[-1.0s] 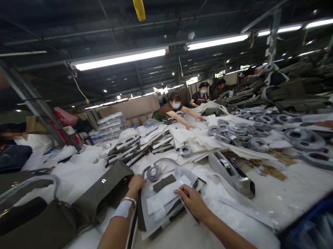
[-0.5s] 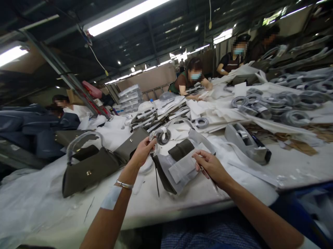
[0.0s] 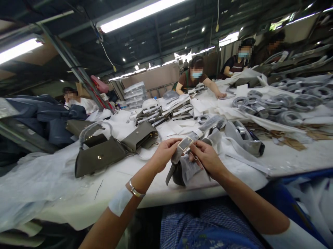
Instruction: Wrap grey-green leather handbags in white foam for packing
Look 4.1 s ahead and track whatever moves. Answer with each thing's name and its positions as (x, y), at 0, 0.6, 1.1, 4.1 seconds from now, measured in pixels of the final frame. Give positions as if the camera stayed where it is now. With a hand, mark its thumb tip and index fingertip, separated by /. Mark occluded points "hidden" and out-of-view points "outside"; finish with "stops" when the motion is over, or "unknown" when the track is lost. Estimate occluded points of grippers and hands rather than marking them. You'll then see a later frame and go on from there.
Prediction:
foam-wrapped grey-green handbag: (188, 163) (187, 163) (186, 157) (178, 162)
small white and brown paper piece: hidden (199, 174) (181, 167) hidden
left hand: (186, 141)/(187, 141) (169, 145)/(173, 148) (161, 160)/(161, 148) (174, 183)/(169, 173)
right hand: (189, 143)/(188, 149) (190, 157)/(190, 155) (188, 175)/(179, 163) (191, 157)/(189, 150)

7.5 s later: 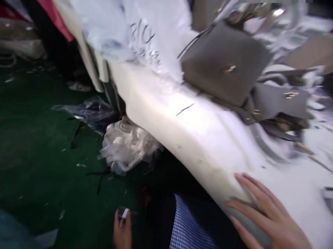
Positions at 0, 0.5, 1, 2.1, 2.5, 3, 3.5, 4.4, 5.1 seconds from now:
grey-green handbag with gold clasp: (278, 107) (278, 107) (278, 107) (278, 107) (278, 107) (278, 107) (278, 107) outside outside
coiled strap in plastic wrap: (124, 214) outside outside outside stops
left hand: (127, 211)/(118, 209) outside outside outside/(318, 139) outside outside outside outside outside
right hand: (237, 219)/(229, 203) outside unknown

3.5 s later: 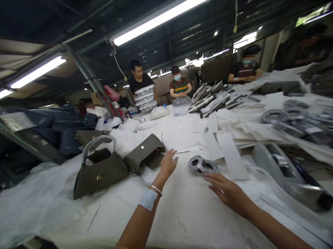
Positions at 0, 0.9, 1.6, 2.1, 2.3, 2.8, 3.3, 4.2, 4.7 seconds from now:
grey-green handbag with gold clasp: (146, 154) (149, 141) (181, 235) (198, 210) (197, 206) (193, 195) (192, 205) (192, 204) (187, 201)
large white foam sheet: hidden hidden hidden hidden hidden (138, 187) (138, 187) (134, 188) (173, 201)
left hand: (176, 157)/(176, 151) (135, 134)/(141, 130) (172, 183)/(177, 177) (201, 193)/(203, 179) (189, 192)/(192, 179) (177, 218)/(191, 210) (192, 241)/(194, 216) (193, 239)/(193, 215) (191, 236)/(193, 214)
right hand: (212, 186)/(204, 180) (192, 177)/(187, 178) (216, 246)/(204, 224) (202, 244)/(194, 239) outside (220, 216)/(198, 209) (176, 191)/(172, 190) (149, 167)/(148, 168) (196, 209)/(192, 205)

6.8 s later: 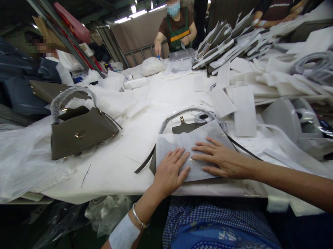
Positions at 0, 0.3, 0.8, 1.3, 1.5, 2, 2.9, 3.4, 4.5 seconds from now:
grey-green handbag with gold clasp: (190, 156) (190, 156) (190, 156) (190, 156) (190, 156) (191, 155) (191, 157) (197, 159) (191, 159)
large white foam sheet: (190, 154) (189, 152) (190, 150) (191, 149) (189, 143) (188, 144) (190, 147) (199, 155) (196, 162)
left hand: (189, 169)/(190, 153) (188, 169)/(191, 154) (190, 174)/(192, 155) (180, 164)/(183, 149) (180, 151)/(178, 138) (182, 149)/(175, 145) (186, 149)/(189, 144) (195, 175)/(195, 152) (192, 178)/(189, 159)
right hand: (205, 171)/(191, 159) (207, 171)/(192, 159) (206, 170)/(192, 156) (205, 166)/(196, 149) (205, 148)/(197, 139) (199, 142)/(206, 141) (195, 145)/(202, 144) (193, 139)/(199, 138) (200, 161)/(188, 160)

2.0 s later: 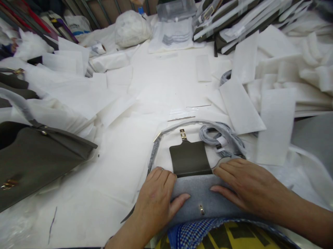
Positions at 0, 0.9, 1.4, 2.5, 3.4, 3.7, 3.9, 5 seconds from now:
grey-green handbag with gold clasp: (198, 197) (197, 194) (205, 202) (201, 213) (197, 203) (204, 211) (202, 209) (202, 204)
large white foam sheet: (199, 199) (200, 198) (210, 207) (207, 218) stops
small rectangular white foam pad: (276, 126) (276, 126) (276, 126) (276, 126) (276, 126) (276, 126) (273, 130) (194, 210)
left hand: (187, 195)/(176, 185) (193, 196)/(195, 184) (207, 238)/(205, 198) (205, 248)/(198, 217) (197, 242)/(212, 240) (198, 248)/(214, 244) (198, 246)/(213, 241) (196, 243)/(205, 234)
right hand: (212, 186)/(221, 181) (201, 176)/(210, 173) (201, 176)/(207, 169) (216, 225)/(197, 220) (198, 211)/(198, 207) (275, 160)/(266, 142) (275, 143)/(313, 115) (209, 230)/(195, 215)

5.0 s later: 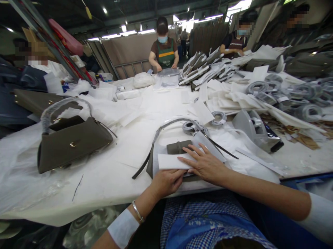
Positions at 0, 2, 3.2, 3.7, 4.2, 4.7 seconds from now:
small rectangular white foam pad: (180, 161) hidden (185, 162) (183, 160) (187, 161) (182, 161)
right hand: (188, 170)/(179, 158) (268, 210)/(253, 193) (206, 179)/(197, 173) (207, 167)/(199, 162) unknown

